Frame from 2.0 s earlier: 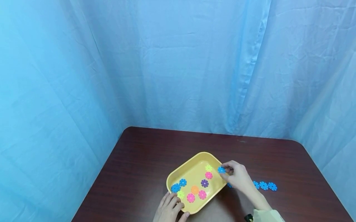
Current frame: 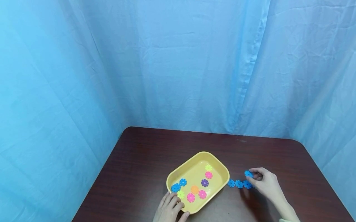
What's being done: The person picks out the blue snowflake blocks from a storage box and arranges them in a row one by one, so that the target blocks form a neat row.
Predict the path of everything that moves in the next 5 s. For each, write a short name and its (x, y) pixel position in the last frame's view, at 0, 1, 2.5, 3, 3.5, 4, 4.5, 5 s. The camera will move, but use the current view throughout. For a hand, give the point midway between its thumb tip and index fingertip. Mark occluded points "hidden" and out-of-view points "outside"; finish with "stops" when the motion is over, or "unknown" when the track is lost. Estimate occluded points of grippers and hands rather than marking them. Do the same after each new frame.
blue snowflake block: (249, 175) (266, 178) (282, 186) stops
right hand: (250, 173) (267, 175) (283, 184) (283, 185) (274, 173) (257, 165) (240, 161) (233, 160)

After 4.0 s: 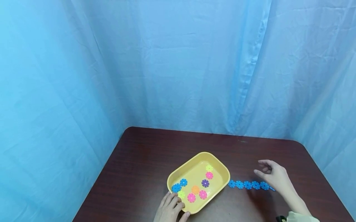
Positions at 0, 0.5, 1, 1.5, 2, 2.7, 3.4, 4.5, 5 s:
right hand: (258, 165) (241, 162) (234, 161) (225, 162) (215, 165) (202, 168) (192, 173) (185, 182) (186, 183)

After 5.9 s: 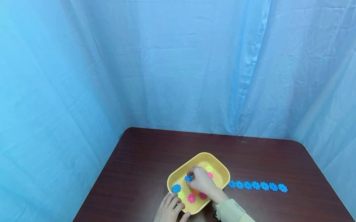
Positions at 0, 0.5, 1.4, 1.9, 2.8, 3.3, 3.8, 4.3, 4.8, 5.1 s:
blue snowflake block: (189, 179) (192, 175) (202, 171) (212, 170) (229, 168) (237, 168) (246, 169) (257, 170) (267, 171) (272, 172)
right hand: (190, 178) (193, 175) (203, 171) (213, 169) (229, 167) (237, 168) (246, 169) (257, 169) (267, 170) (272, 170)

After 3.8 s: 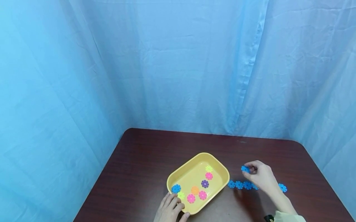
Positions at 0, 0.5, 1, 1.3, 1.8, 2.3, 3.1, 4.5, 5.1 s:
blue snowflake block: (245, 169) (256, 170) (266, 171) (271, 172) (282, 177) (289, 180) (291, 188) hidden (291, 189)
right hand: (245, 169) (257, 169) (266, 170) (271, 170) (281, 173) (289, 179) (291, 187) (268, 169) (248, 163)

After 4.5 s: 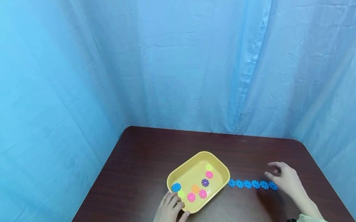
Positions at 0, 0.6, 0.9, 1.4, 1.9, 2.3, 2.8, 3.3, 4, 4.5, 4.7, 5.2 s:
right hand: (268, 168) (248, 163) (240, 161) (229, 161) (218, 163) (208, 167) (198, 171) (187, 178) (178, 186) stops

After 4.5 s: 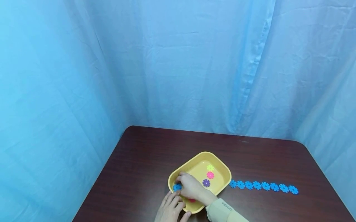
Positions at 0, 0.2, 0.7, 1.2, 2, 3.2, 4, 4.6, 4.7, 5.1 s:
blue snowflake block: (177, 187) (177, 187) (179, 185) (183, 180) (191, 174) (205, 171) (213, 169) (221, 168) (223, 168) (229, 169)
right hand: (179, 187) (179, 186) (180, 184) (184, 180) (193, 175) (206, 171) (214, 169) (222, 168) (224, 168) (229, 169)

